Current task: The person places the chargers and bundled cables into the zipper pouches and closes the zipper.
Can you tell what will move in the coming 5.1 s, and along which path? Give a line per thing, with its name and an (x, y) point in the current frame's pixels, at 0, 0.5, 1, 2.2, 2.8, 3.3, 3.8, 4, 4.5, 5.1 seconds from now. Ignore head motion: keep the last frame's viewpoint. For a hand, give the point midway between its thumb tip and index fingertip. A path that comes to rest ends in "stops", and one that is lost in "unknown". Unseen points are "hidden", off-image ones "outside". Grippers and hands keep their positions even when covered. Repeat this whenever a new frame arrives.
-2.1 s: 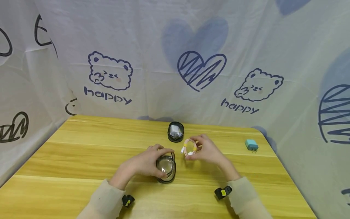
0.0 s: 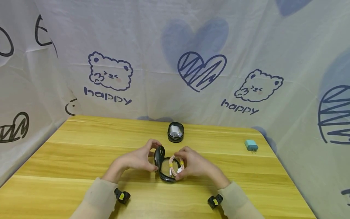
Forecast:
light blue charger: (251, 145) (251, 145) (251, 145) (251, 145) (251, 145) (251, 144) (248, 144) (247, 144) (243, 145) (238, 147)
right hand: (173, 162) (171, 163) (172, 168) (194, 137) (230, 129) (242, 137) (241, 140) (240, 141) (237, 142) (231, 144)

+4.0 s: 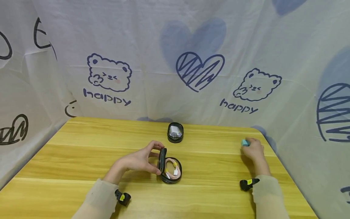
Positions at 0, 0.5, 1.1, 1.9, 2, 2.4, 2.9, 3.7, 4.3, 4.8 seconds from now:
light blue charger: (246, 143) (243, 144) (237, 146) (217, 136) (214, 136) (201, 139) (186, 147) (172, 165) stops
left hand: (161, 156) (161, 156) (161, 156) (161, 156) (162, 156) (162, 156) (162, 156) (162, 156) (164, 155) (169, 156)
right hand: (240, 141) (237, 142) (231, 144) (213, 135) (210, 135) (197, 137) (183, 146) (170, 161) (169, 160) (177, 150)

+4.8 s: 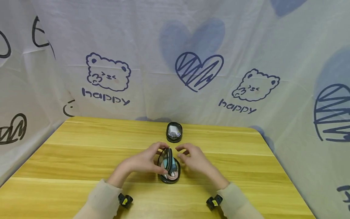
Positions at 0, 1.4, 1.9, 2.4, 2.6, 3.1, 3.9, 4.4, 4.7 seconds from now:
clear pouch with black zipper: (169, 167) (170, 168) (171, 169) (172, 172) (172, 173) stops
light blue charger: (171, 164) (170, 163) (172, 164) (173, 169) (174, 169) (174, 169) (175, 171) stops
left hand: (168, 156) (168, 160) (168, 160) (168, 163) (168, 164) (169, 164) (170, 166) (177, 170) (178, 172)
right hand: (175, 150) (173, 154) (174, 157) (177, 163) (178, 159) (178, 156) (181, 161) stops

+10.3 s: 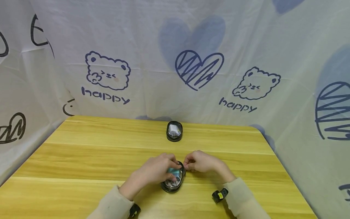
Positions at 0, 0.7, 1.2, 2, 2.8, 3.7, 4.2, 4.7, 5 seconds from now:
coiled pink cable: (173, 182) (174, 181) (174, 181) (175, 179) (176, 179) (176, 178) (176, 177) (178, 176) (178, 175)

